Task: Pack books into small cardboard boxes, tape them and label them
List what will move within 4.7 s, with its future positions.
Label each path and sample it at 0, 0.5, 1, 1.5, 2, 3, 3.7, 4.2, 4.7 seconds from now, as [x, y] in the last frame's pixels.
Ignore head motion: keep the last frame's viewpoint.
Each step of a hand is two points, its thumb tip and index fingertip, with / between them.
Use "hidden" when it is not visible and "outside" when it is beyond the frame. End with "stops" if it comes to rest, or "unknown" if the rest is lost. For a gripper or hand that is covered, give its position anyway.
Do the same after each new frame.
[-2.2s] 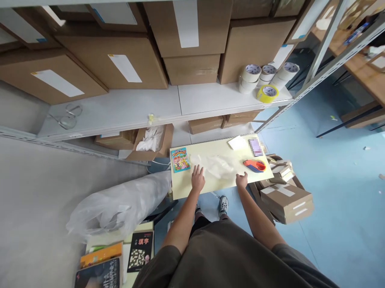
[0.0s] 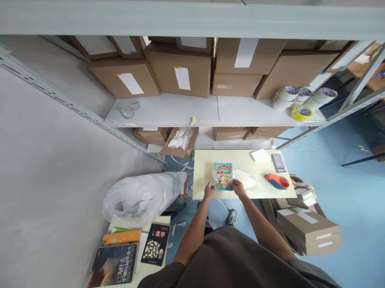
translucent white foam sheet: [241, 178] [241, 180] [231, 179] [234, 180] [233, 180] [225, 177] [224, 177] [230, 174] hidden
small colorful children's book: [223, 177] [221, 178] [217, 177] [232, 180] [227, 180] [217, 179] [217, 179] [228, 174] hidden
left hand: [216, 186]/[213, 180] [216, 187]/[214, 185] [214, 186]/[214, 183] [239, 201]/[238, 192] [218, 187]/[218, 181] [213, 185]/[208, 181] [213, 186]/[212, 184] [228, 182]/[224, 176] unknown
right hand: [228, 182]/[229, 182] [226, 191]/[223, 182] [220, 184]/[217, 183] [241, 186]/[238, 183] [231, 188]/[229, 185] [224, 186]/[223, 178] [223, 187]/[220, 180] [230, 181]/[227, 181] [250, 185]/[246, 183]

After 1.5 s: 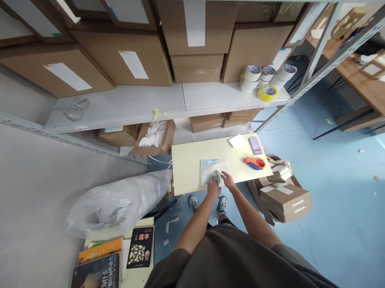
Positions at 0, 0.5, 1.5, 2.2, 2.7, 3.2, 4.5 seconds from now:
translucent white foam sheet: [214, 170] [213, 170] [204, 168] [204, 169] [207, 165] hidden [177, 160]
small colorful children's book: [212, 170] [207, 171] [198, 172] [197, 172] [206, 166] hidden [178, 161]
left hand: [221, 188]/[220, 180] [199, 180]/[199, 173] [194, 179]/[190, 175] [194, 180]/[193, 177] [207, 173]/[203, 168] unknown
right hand: [221, 175]/[219, 172] [213, 178]/[210, 175] [205, 177]/[204, 169] [204, 178]/[202, 172] [209, 171]/[208, 172] [229, 172]/[227, 171] [187, 163]/[189, 159]

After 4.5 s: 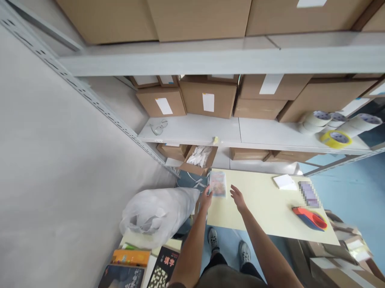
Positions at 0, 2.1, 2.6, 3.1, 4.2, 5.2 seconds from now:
small cardboard box with white label: hidden outside outside outside [252, 211] [266, 199]
left hand: [213, 192]/[212, 186] outside outside outside [228, 218]/[225, 205] [254, 206]/[249, 199]
right hand: [229, 190]/[229, 185] outside outside outside [288, 226]/[282, 211] [266, 227]/[261, 208]

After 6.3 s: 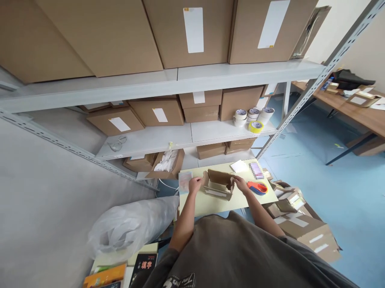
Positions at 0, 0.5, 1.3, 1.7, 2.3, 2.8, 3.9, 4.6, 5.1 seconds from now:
small cardboard box with white label: [218, 184] [215, 179] [214, 180] [213, 183] [213, 183] [212, 184] [213, 186] [217, 187] [228, 186]
orange and blue tape dispenser: [257, 188] [257, 188] [257, 188] [257, 188] [257, 188] [257, 188] [257, 188] [257, 188] [250, 183]
left hand: [200, 179]/[203, 179] [202, 183]/[204, 182] [205, 188]/[208, 189] [204, 190]/[205, 192] [204, 185]/[205, 185] [203, 185]/[201, 177] [205, 185]/[207, 177] [213, 191]/[209, 181] [217, 188]/[211, 181]
right hand: [232, 178]/[230, 178] [222, 169]/[222, 171] [225, 175]/[226, 171] [224, 182]/[223, 176] [220, 185]/[221, 178] [223, 184]/[223, 186] [226, 187]/[230, 180] unknown

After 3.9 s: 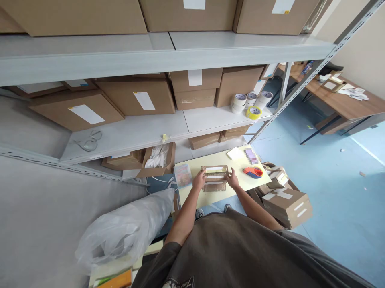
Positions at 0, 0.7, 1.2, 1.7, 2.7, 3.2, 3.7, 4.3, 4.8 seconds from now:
small cardboard box with white label: [215, 178] [220, 178] [230, 175] [231, 173] [228, 181] [232, 181] [236, 181] stops
orange and blue tape dispenser: [253, 172] [253, 172] [248, 168] [247, 171] [227, 170] [228, 170] [229, 168] [234, 168] [233, 170]
left hand: [205, 177]/[206, 169] [215, 182]/[209, 172] [218, 178]/[211, 172] [219, 178]/[212, 171] [221, 181]/[214, 172] unknown

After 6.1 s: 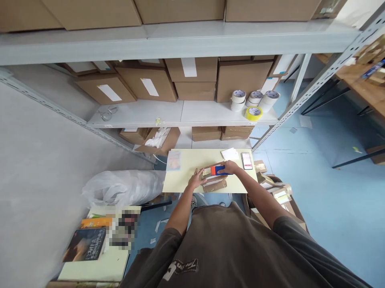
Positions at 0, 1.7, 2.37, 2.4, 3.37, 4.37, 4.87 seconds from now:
small cardboard box with white label: [214, 179] [219, 173] [220, 174] [220, 174] [216, 176] [212, 172] [214, 163]
orange and blue tape dispenser: [219, 170] [235, 170] [244, 180] stops
left hand: [208, 181]/[203, 171] [209, 180]/[206, 167] [210, 179]/[206, 167] [210, 179]/[206, 167] [209, 172]/[199, 167] [207, 175]/[197, 168] [204, 172]/[197, 163]
right hand: [217, 174]/[220, 168] [230, 168]/[233, 166] [228, 165]/[228, 166] [226, 164]/[226, 165] [223, 172]/[226, 168] unknown

